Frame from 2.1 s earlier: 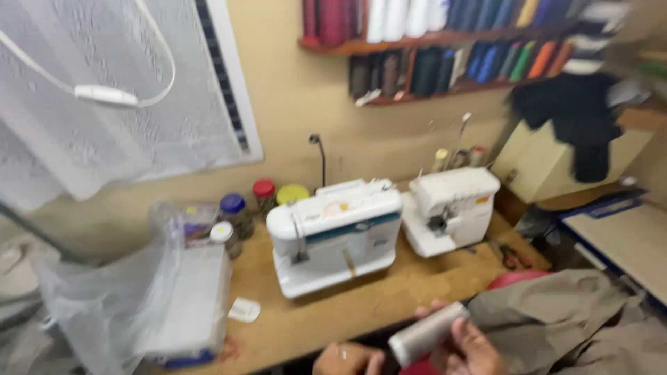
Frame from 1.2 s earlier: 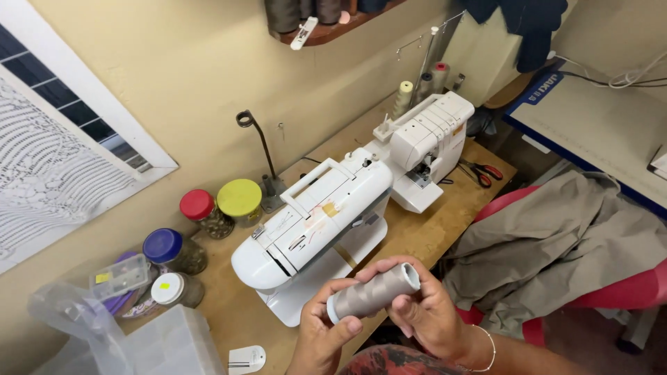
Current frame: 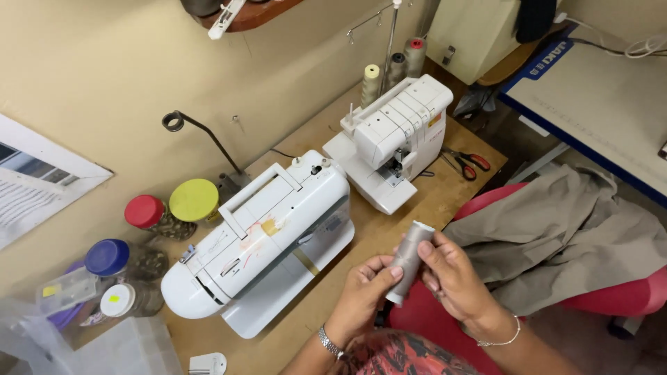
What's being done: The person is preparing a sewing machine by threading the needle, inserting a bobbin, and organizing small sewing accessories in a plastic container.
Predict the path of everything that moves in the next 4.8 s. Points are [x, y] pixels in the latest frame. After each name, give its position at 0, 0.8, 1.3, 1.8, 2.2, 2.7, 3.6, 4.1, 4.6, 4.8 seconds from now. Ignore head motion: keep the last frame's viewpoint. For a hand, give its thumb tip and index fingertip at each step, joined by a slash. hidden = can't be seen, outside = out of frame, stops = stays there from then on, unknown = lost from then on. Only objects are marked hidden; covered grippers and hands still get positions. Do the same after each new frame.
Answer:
grey thread spool: [409, 262] outside outside outside [110, 231] [210, 169] [201, 171] [195, 173] hidden hidden
left hand: [402, 270]/[405, 266] outside outside outside [145, 236]/[129, 227] [227, 177]/[213, 168] [226, 172]/[235, 179] [159, 169]/[161, 162] [226, 146]/[216, 114] [213, 133]/[218, 129]
right hand: [421, 245]/[405, 240] [326, 352]/[318, 354] [324, 323]/[315, 322] [266, 327]/[245, 298] [231, 169]/[235, 148] [229, 160]/[222, 168] [247, 164]/[251, 174] [235, 125]/[230, 128] [213, 120]/[210, 131] [228, 122]/[224, 115]

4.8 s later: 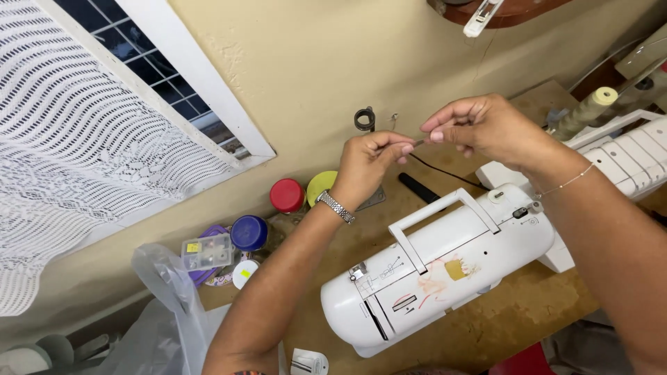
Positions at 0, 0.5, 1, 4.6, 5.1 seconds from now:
khaki garment: [589, 350] [589, 350] [589, 350] [589, 350] outside
left hand: [407, 146]/[412, 142] [406, 158]/[412, 158] [402, 142]/[404, 151] outside outside
right hand: [433, 138]/[427, 128] [423, 150]/[424, 151] [418, 147]/[411, 150] unknown

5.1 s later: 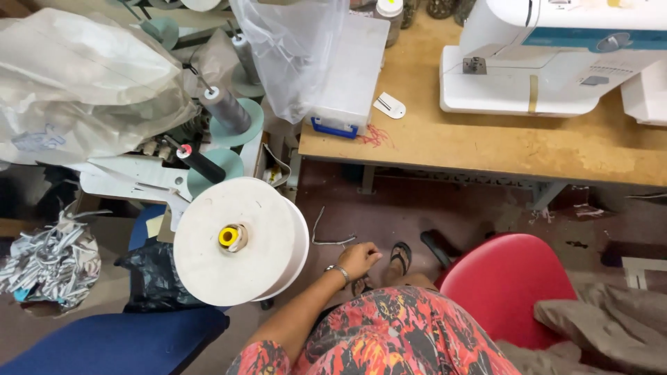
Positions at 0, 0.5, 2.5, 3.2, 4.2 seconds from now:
khaki garment: [589, 279] [552, 212] [368, 109] stops
translucent plastic bag with blue lettering: [287, 52] [287, 52] [287, 52] [287, 52] [279, 4]
left hand: [381, 256]/[380, 254] [483, 278]/[463, 245] unknown

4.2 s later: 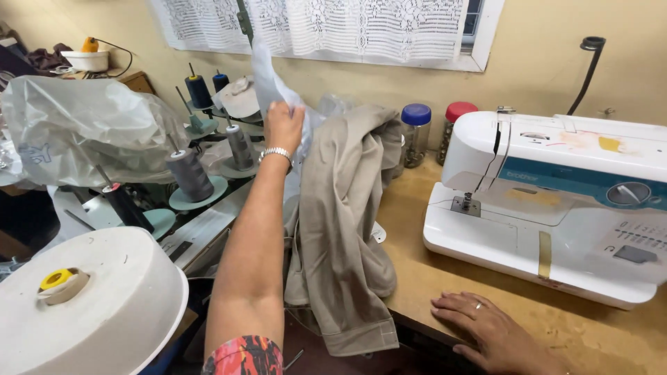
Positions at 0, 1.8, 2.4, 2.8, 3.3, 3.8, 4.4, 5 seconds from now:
khaki garment: [342, 224] [342, 224] [344, 250] [359, 223] [359, 223] [359, 223] [349, 237] [342, 237]
translucent plastic bag with blue lettering: [283, 109] [315, 119] stops
white and teal sewing machine: [552, 198] [552, 198] [569, 197] [550, 203] [569, 197] [396, 212] stops
clear plastic organizer box with blue latch: [304, 193] [304, 193] [304, 193] [304, 193] [304, 193] [304, 193] [311, 178] [299, 165]
left hand: [300, 106]/[292, 121] [375, 166]/[373, 164] [417, 210]/[413, 218] [442, 189]/[448, 186] [445, 186]/[450, 189] [356, 233]/[360, 225] [316, 224]/[299, 191] [292, 213]/[274, 190]

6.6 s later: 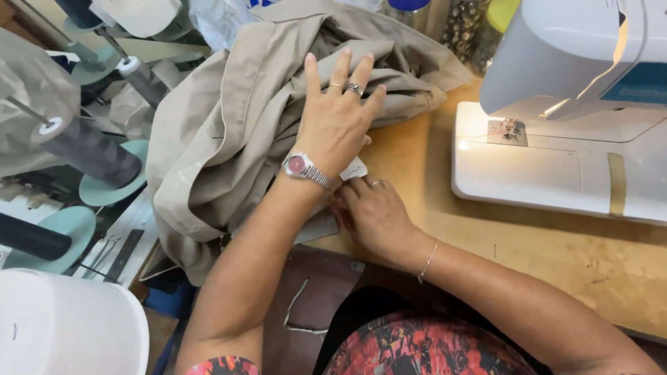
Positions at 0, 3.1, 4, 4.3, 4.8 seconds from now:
khaki garment: [266, 130] [283, 119] stops
left hand: [363, 141]/[380, 88] [473, 119]/[455, 111] outside outside [598, 234]/[594, 241]
right hand: [336, 206]/[342, 199] outside outside outside outside

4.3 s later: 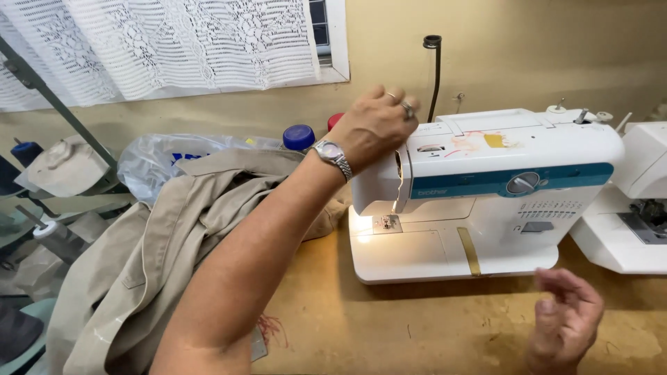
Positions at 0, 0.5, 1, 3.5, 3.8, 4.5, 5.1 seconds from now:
left hand: [402, 115]/[395, 127] [398, 306]/[403, 311] unknown
right hand: [542, 299]/[560, 276] [500, 315]/[496, 325] [478, 292]/[446, 268] unknown

